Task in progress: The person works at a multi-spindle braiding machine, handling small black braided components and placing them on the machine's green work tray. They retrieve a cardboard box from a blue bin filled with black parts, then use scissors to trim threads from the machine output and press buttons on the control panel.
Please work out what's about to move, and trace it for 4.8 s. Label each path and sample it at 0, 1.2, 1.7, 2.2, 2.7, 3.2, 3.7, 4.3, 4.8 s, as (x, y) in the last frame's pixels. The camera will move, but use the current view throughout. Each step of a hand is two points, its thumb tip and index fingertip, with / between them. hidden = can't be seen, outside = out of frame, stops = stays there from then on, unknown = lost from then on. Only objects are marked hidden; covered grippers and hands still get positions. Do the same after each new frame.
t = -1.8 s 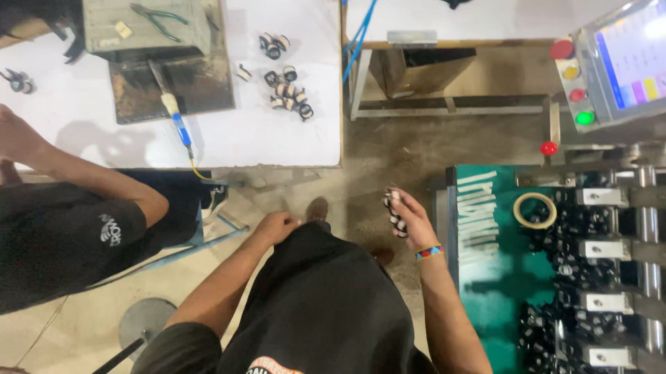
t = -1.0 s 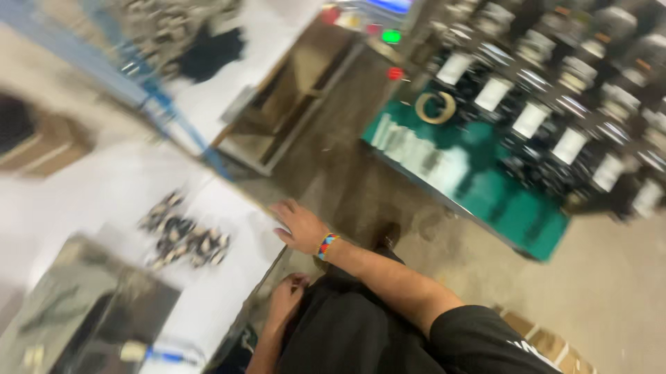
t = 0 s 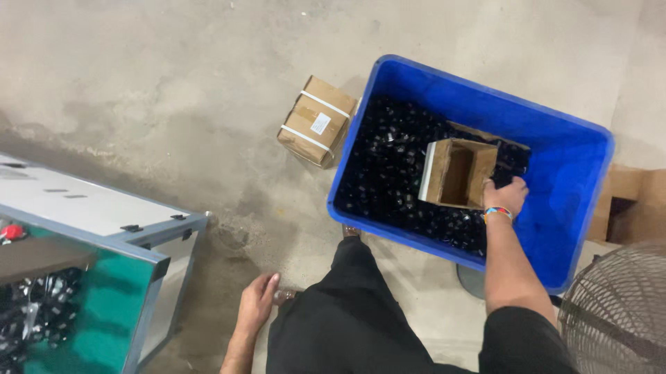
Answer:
small cardboard box with white tape: (458, 173) (426, 211) (500, 265) (494, 303) (492, 300) (503, 299) (542, 220) (496, 204) (511, 215)
left hand: (276, 275)/(275, 274) (389, 202)/(400, 178) (507, 171)/(497, 206) (480, 166)/(489, 162) (483, 161)/(494, 161) (480, 170)/(484, 170) (498, 171)/(507, 157) (509, 149)/(488, 151) (483, 180)/(475, 175)
right hand: (487, 171)/(521, 169) (464, 256)/(449, 206) (519, 305)/(480, 287) (519, 342)/(476, 325) (515, 338)/(473, 319) (522, 338)/(485, 315) (494, 255)/(557, 239) (461, 229)/(502, 225) (472, 236)/(522, 218)

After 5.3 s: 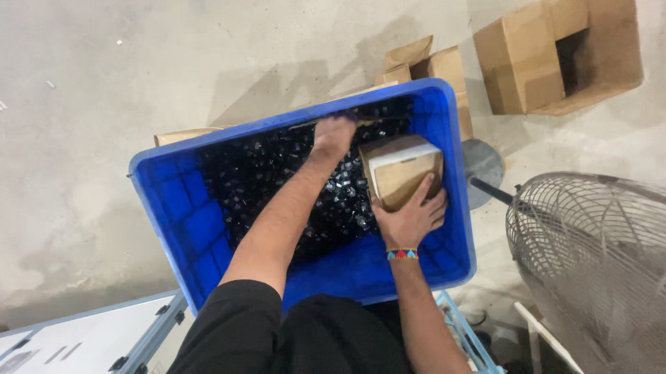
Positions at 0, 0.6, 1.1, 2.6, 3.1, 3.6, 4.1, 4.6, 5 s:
small cardboard box with white tape: (402, 172) (392, 158) (388, 158) (328, 198) (363, 215) (371, 214) (376, 201) (357, 211) (351, 204)
left hand: (355, 118)/(358, 114) (367, 139)/(358, 124) (366, 158)/(377, 166) (319, 200)/(322, 206) (334, 209)/(351, 209) (352, 199)/(350, 212) (257, 188)/(234, 183) (280, 190)/(252, 179) (296, 197)/(284, 185)
right hand: (371, 194)/(436, 165) (368, 176)/(418, 132) (370, 175)/(413, 143) (328, 194)/(355, 151) (343, 235)/(387, 191) (363, 213)/(401, 180) (380, 198)/(398, 165) (362, 209)/(365, 172) (356, 201)/(356, 176)

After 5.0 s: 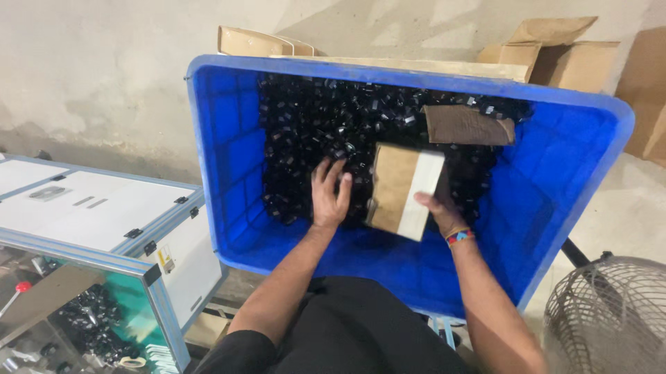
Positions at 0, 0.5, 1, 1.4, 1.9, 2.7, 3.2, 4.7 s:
small cardboard box with white tape: (406, 191) (373, 197) (372, 198) (385, 201) (330, 204) (199, 289) (143, 316) (129, 324)
left hand: (353, 164)/(346, 144) (330, 148)/(303, 128) (332, 159)/(335, 152) (351, 168)/(350, 159) (390, 278)/(355, 223) (134, 325)/(161, 286) (119, 347)/(132, 313) (136, 327)/(144, 315)
right hand: (414, 192)/(424, 161) (378, 192)/(395, 143) (380, 196)/(377, 166) (394, 191)/(374, 171) (415, 188)/(364, 185) (219, 269)/(204, 245) (129, 312)/(136, 292) (113, 334)/(129, 307)

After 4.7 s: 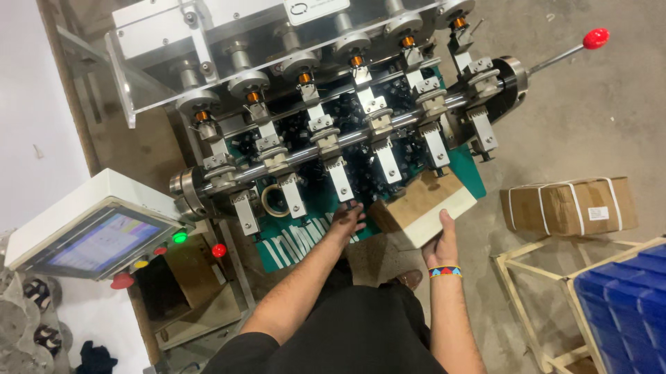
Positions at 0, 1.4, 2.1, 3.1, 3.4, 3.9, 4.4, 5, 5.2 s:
roll of masking tape: (277, 201) (277, 201) (277, 201) (361, 235) (405, 241) (443, 237) (436, 240) (427, 240) (427, 242)
strip of masking tape: hidden hidden hidden hidden hidden (434, 213) (425, 202) stops
left hand: (364, 196)/(363, 194) (366, 202)/(365, 192) (355, 260)/(353, 257) (343, 248)/(331, 230) (400, 246)/(391, 233) (428, 195)/(426, 185) (425, 209)/(415, 184) (419, 186)/(417, 181) (422, 218)/(410, 201)

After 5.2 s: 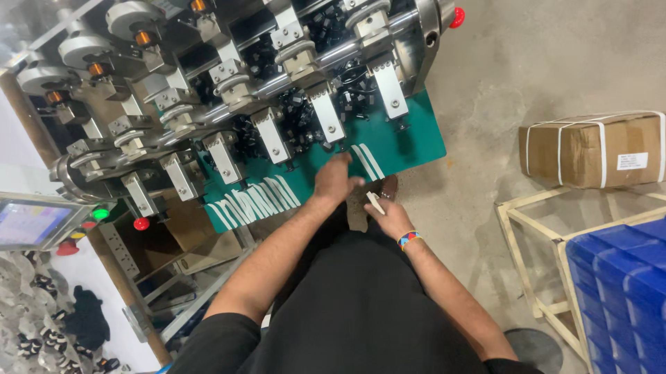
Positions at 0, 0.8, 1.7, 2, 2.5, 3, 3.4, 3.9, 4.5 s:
roll of masking tape: (376, 204) (366, 212) (357, 213) (358, 205) (354, 208) (346, 211) (339, 209) (331, 214) (343, 211)
strip of masking tape: hidden hidden (347, 200) (349, 176) (344, 168) stops
strip of masking tape: hidden hidden hidden hidden (346, 191) (337, 170) stops
strip of masking tape: hidden hidden hidden hidden hidden hidden hidden (327, 203) (319, 174)
left hand: (367, 179)/(355, 159) (361, 198)/(347, 176) (354, 196)/(345, 190) (344, 155)/(337, 146) (345, 179)/(335, 175) (340, 193)/(327, 176) (324, 157)/(323, 149) (333, 197)/(324, 191) (315, 206)/(303, 189)
right hand: (356, 195)/(362, 198) (346, 207)/(352, 206) (343, 207)/(343, 211) (348, 184)/(349, 199) (345, 196)/(340, 207) (327, 203)/(334, 207) (334, 186)/(330, 202) (321, 209)/(322, 218) (329, 218)/(331, 209)

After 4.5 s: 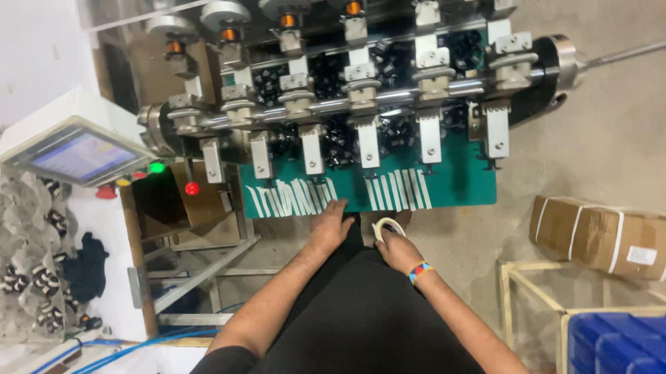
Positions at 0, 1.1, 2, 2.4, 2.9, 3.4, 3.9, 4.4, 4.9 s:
roll of masking tape: (388, 231) hidden (332, 114) stops
small locking lever with red knob: (191, 188) (191, 188) (184, 176) (195, 179) (200, 179) (190, 186) stops
left hand: (355, 218)/(347, 200) (186, 187)/(213, 188) (180, 140)/(209, 152) (189, 148)/(216, 158) (189, 149)/(209, 155) (139, 156)/(168, 145) (246, 199)/(274, 207) (307, 231)/(311, 242) (304, 234)/(311, 237)
right hand: (368, 233)/(370, 225) (524, 150)/(550, 127) (623, 20)/(617, 2) (631, 66)/(615, 53) (625, 101)/(598, 87) (580, 37)/(545, 42) (496, 136)/(501, 139) (436, 116)/(444, 108) (435, 121)/(449, 108)

